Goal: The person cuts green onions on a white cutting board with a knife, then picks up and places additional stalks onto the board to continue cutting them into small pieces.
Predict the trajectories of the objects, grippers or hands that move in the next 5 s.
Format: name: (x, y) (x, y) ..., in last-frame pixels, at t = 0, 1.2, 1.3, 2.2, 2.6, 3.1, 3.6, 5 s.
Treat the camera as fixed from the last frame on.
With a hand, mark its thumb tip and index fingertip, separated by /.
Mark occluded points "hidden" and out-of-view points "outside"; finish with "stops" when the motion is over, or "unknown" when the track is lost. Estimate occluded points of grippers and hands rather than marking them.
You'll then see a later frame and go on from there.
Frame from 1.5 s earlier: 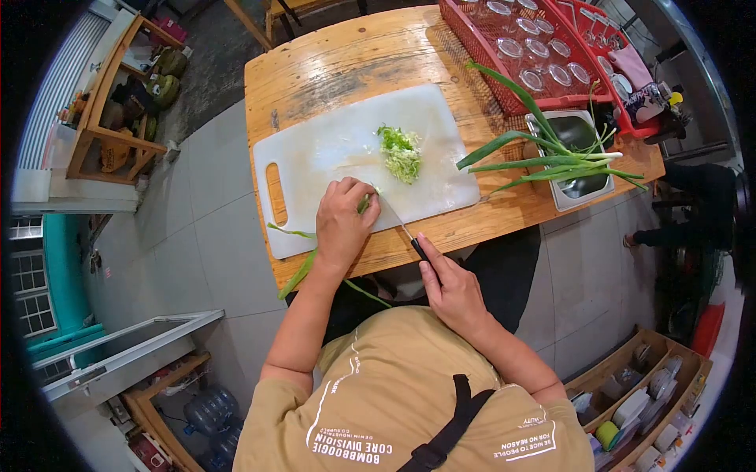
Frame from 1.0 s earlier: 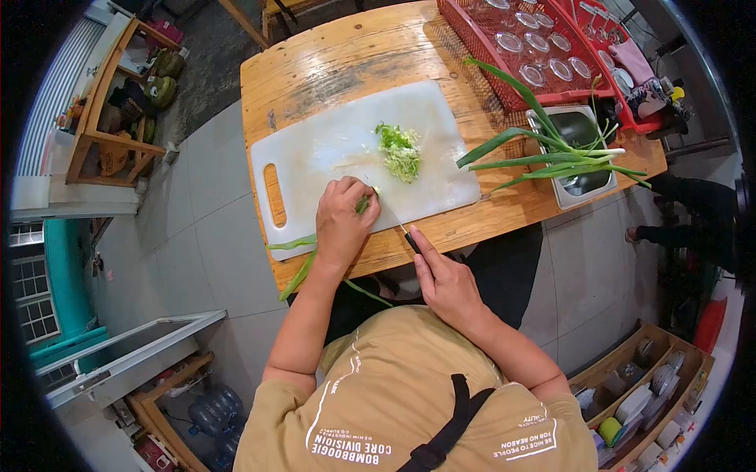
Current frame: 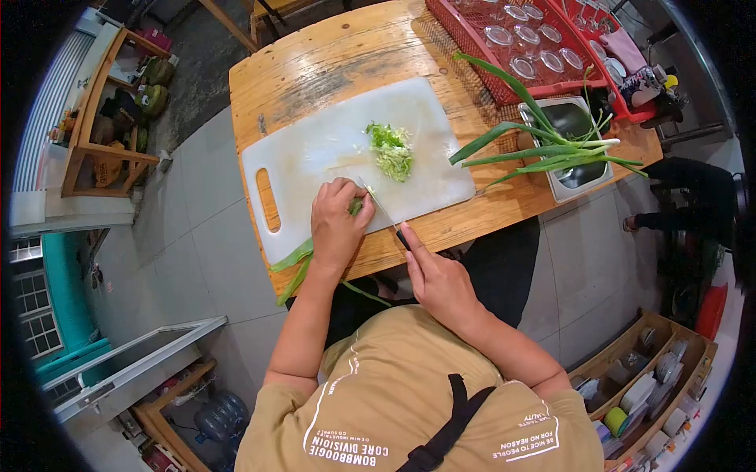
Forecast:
right hand: (407, 256)/(405, 218) (408, 260)/(404, 220) (411, 262)/(407, 223) (418, 265)/(418, 227) (418, 265)/(418, 225) (417, 268)/(415, 228) (413, 266)/(411, 226) (414, 255)/(413, 216)

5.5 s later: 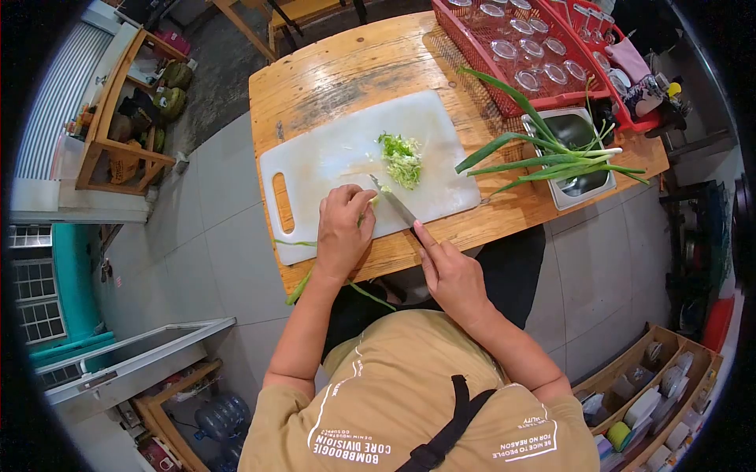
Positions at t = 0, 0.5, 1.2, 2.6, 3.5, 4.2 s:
black-handled kitchen knife: (404, 214) (410, 221) (425, 227) (416, 228) (408, 218) (410, 226)
green onion stalk with branching leaves: (314, 250) (311, 239) (312, 241) (327, 248) stops
left hand: (368, 205)/(371, 192) (369, 201)/(385, 190) (378, 191)/(374, 187) (387, 198)/(386, 191) stops
right hand: (420, 253)/(415, 218) (426, 258)/(421, 224) (443, 264)/(444, 235) (432, 264)/(434, 229) (426, 258)/(424, 219) (430, 264)/(426, 230)

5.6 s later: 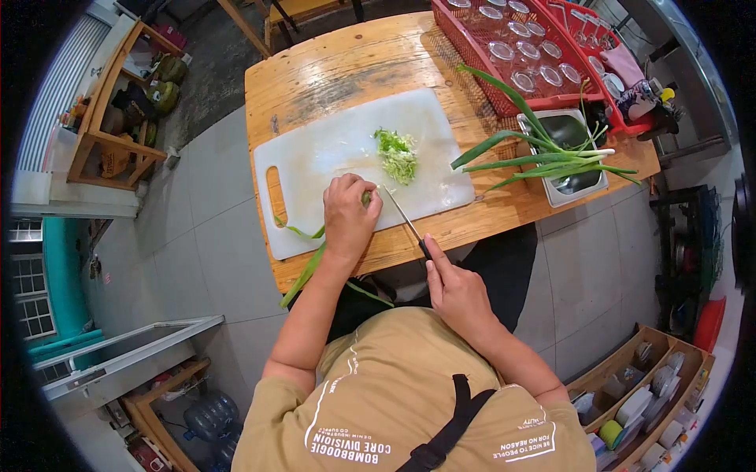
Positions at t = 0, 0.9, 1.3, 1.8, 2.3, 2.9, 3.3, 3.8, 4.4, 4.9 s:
black-handled kitchen knife: (410, 225) (404, 224) (406, 221) (401, 217) (402, 221) (405, 212) (403, 207) (397, 207) (388, 216) (399, 205)
green onion stalk with branching leaves: (323, 244) (321, 244) (322, 243) (318, 245) (310, 249) (312, 257) stops
left hand: (375, 191)/(373, 188) (372, 189)/(369, 188) (373, 191)/(370, 187) (370, 196)/(366, 183) (363, 202)/(356, 187) (361, 200)/(353, 188) (360, 202)/(353, 188) stops
right hand: (428, 265)/(426, 230) (422, 263)/(422, 227) (422, 259)/(423, 224) (419, 257)/(418, 219) (418, 257)/(417, 219) (427, 248)/(421, 214) (428, 244)/(421, 214) (417, 247)/(413, 213) (413, 251)/(403, 220) (421, 243)/(415, 209)

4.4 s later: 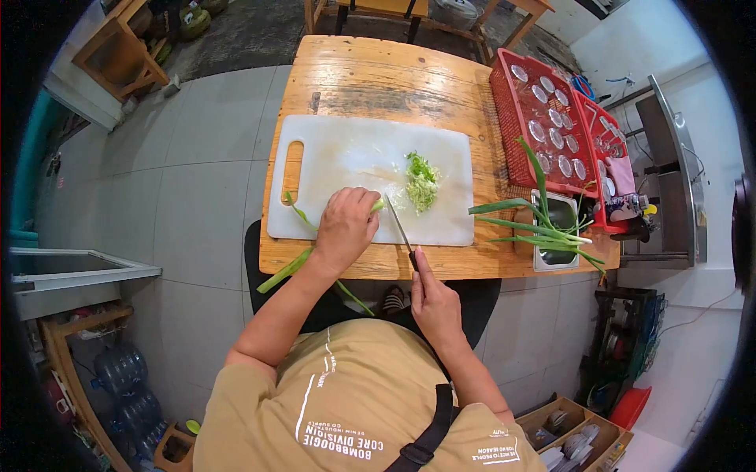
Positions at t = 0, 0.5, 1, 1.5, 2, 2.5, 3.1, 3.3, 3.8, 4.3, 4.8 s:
black-handled kitchen knife: (403, 234) (419, 228) (431, 241) (416, 242) (412, 230) (416, 211) (419, 197) (402, 198) (412, 210) (435, 234) (425, 246)
green onion stalk with branching leaves: (311, 249) (312, 248) (312, 249) (312, 248) (312, 246) (309, 245) (311, 236) (311, 236) (314, 234) (328, 233) (334, 233)
left hand: (375, 212)/(377, 195) (375, 212)/(377, 197) (375, 212)/(375, 196) (375, 211)/(376, 193) (375, 209)/(376, 194) (373, 208)/(373, 194) (373, 203)/(373, 189) (374, 203)/(375, 189) (377, 204)/(380, 190) (399, 204)/(399, 193) (402, 203)/(400, 196)
right hand: (414, 273)/(417, 243) (426, 268)/(433, 237) (441, 284)/(446, 254) (429, 281)/(434, 251) (425, 266)/(428, 238) (421, 251)/(426, 222) (416, 231)/(425, 204) (406, 231)/(413, 204) (420, 247)/(427, 219) (441, 269)/(444, 256) (430, 275)/(438, 252)

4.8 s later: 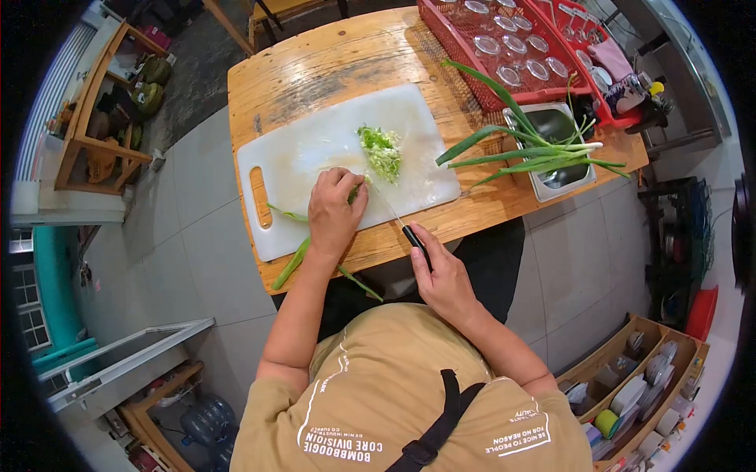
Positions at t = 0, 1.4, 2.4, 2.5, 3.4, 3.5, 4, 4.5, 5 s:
black-handled kitchen knife: (398, 219) (368, 154) (312, 125) (316, 132) (359, 128) (372, 130) (346, 158) (405, 184) (402, 214)
green onion stalk with branching leaves: (308, 240) (344, 225) (287, 235) (288, 234) (275, 212) (277, 213) (274, 169) stops
single flat green onion leaf: hidden (354, 240) (309, 209) (305, 213) (342, 207) (346, 213) (338, 216) (309, 251) (319, 218)
left hand: (364, 184)/(359, 177) (339, 188)/(335, 172) (268, 191)/(269, 177) (271, 188)/(270, 175) (284, 144)/(283, 136) (296, 140)/(297, 132) (321, 160)/(323, 159) (327, 184)/(325, 171) (352, 186)/(347, 162)
right hand: (414, 247)/(416, 219) (344, 207)/(359, 208) (298, 175)/(311, 170) (305, 184)/(319, 178) (332, 187)/(351, 190) (339, 191)/(364, 195) (329, 212)/(340, 204) (415, 234)/(415, 235) (424, 251)/(423, 242)

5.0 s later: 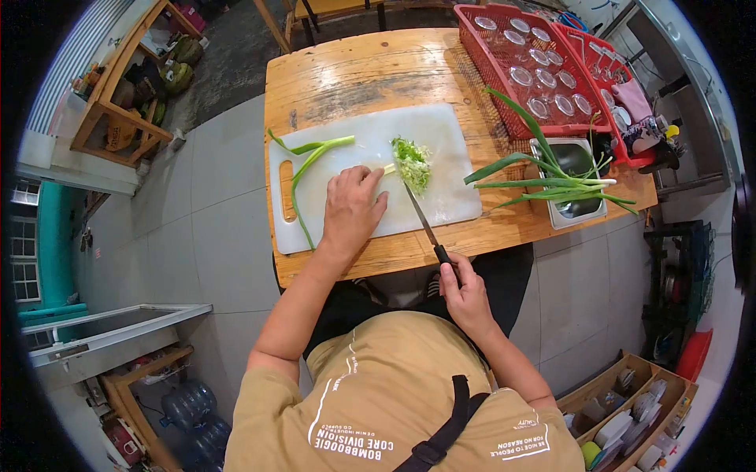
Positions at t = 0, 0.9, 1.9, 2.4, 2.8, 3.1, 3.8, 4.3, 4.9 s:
black-handled kitchen knife: (426, 225) (423, 229) (416, 231) (413, 231) (411, 230) (411, 233) (410, 234) (407, 222) (409, 234)
single flat green onion leaf: (346, 218) (328, 236) stops
left hand: (382, 193)/(381, 169) (392, 198)/(390, 188) (392, 195)/(388, 193) stops
right hand: (443, 262)/(442, 255) (436, 264)/(439, 231) (428, 266)/(429, 231) (425, 267)/(428, 230) (422, 274)/(423, 234) (421, 272)/(423, 234) (419, 274)/(423, 234) (417, 264)/(422, 224) (420, 272)/(422, 233)

